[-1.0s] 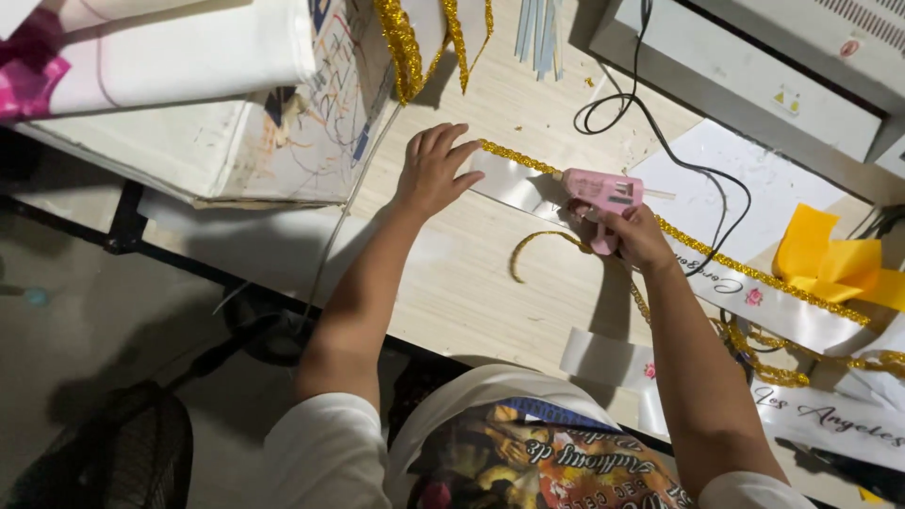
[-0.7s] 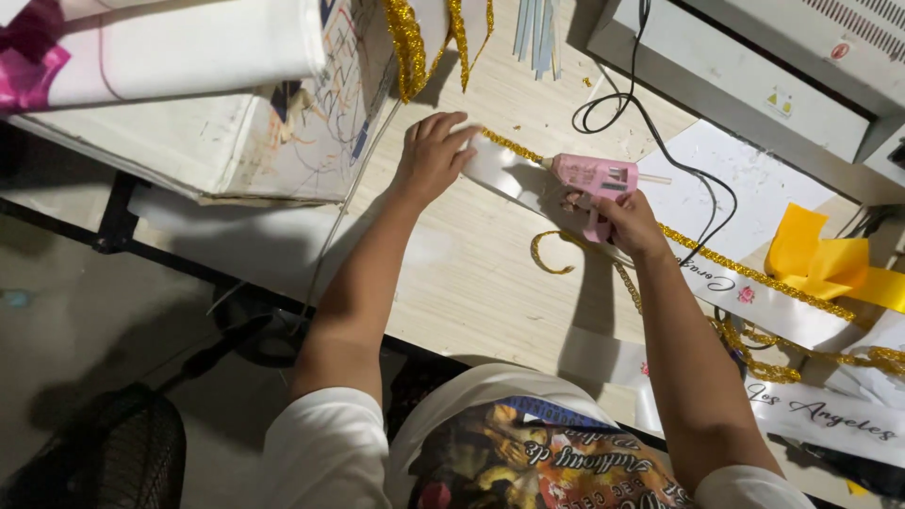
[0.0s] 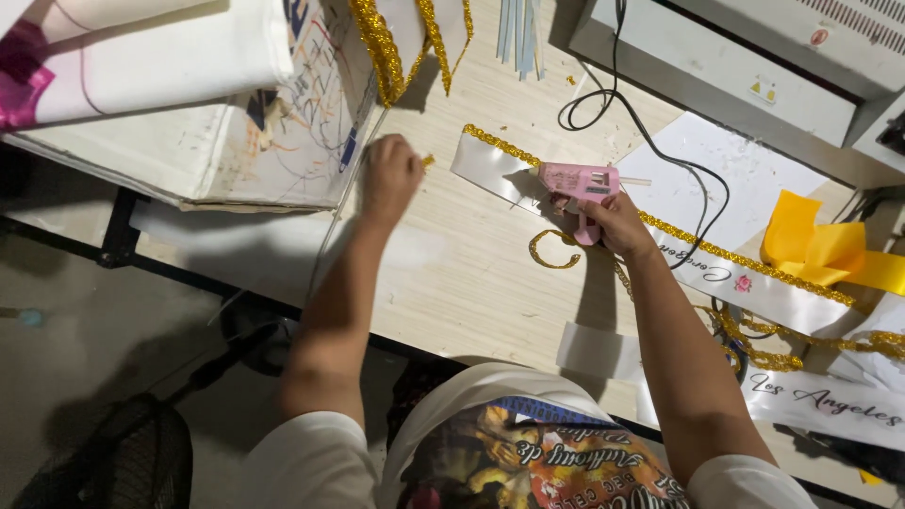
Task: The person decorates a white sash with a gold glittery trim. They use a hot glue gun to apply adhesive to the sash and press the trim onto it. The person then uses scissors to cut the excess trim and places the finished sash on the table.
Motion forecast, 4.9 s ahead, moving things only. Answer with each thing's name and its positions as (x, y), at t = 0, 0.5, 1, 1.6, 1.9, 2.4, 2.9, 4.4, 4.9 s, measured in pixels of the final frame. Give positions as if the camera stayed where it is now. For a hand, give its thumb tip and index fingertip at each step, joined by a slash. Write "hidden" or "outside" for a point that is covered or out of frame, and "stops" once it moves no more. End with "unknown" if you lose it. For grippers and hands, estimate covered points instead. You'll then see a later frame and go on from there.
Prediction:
pink hot glue gun: (583, 182) (620, 185) (624, 201) (489, 148) (474, 142) (469, 140) (464, 137) (521, 158) (538, 167)
left hand: (420, 158)/(414, 158) (498, 213)/(502, 207) (500, 250)/(504, 240) (443, 147)/(425, 122) (444, 144)/(425, 121) (443, 141)/(428, 120) (441, 140)/(427, 119) (447, 143)/(428, 119) (447, 145)/(429, 122)
right hand: (582, 203)/(571, 198) (614, 204)/(598, 199) (622, 220)/(610, 215) (500, 164)/(497, 158) (484, 159)/(486, 153) (480, 157)/(484, 151) (476, 153)/(483, 151) (527, 172)/(532, 178) (544, 183)/(549, 190)

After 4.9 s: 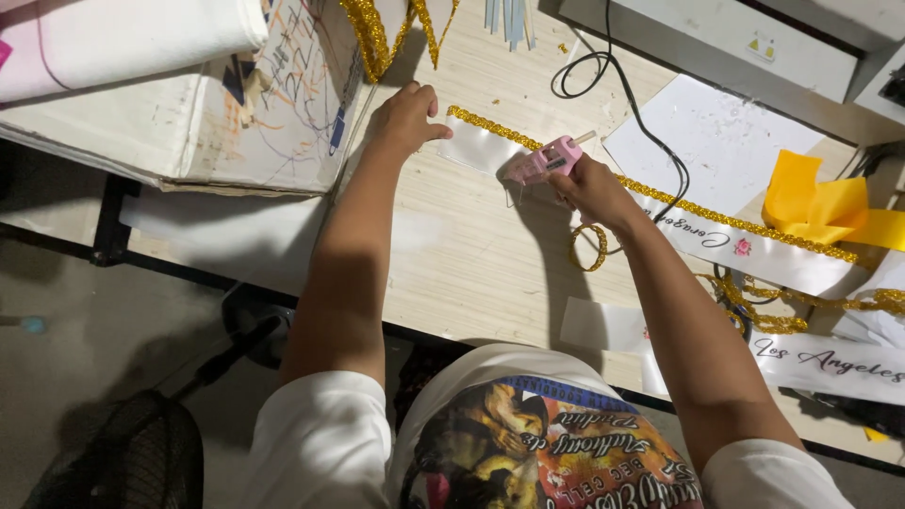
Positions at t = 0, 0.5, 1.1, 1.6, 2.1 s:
pink hot glue gun: (546, 161) (552, 177) (781, 165) (758, 157) (758, 157)
long loose gold glitter trim: (588, 247) (588, 247) (588, 247) (616, 274) (570, 271)
left hand: (448, 140)/(428, 116) (449, 137)/(428, 114) (472, 144)/(469, 142) (562, 257)/(560, 253) (463, 237)/(460, 226)
right hand: (551, 176)/(556, 182) (553, 197)/(567, 199) (755, 184)/(761, 179) (710, 226)/(726, 211) (515, 241)/(520, 248)

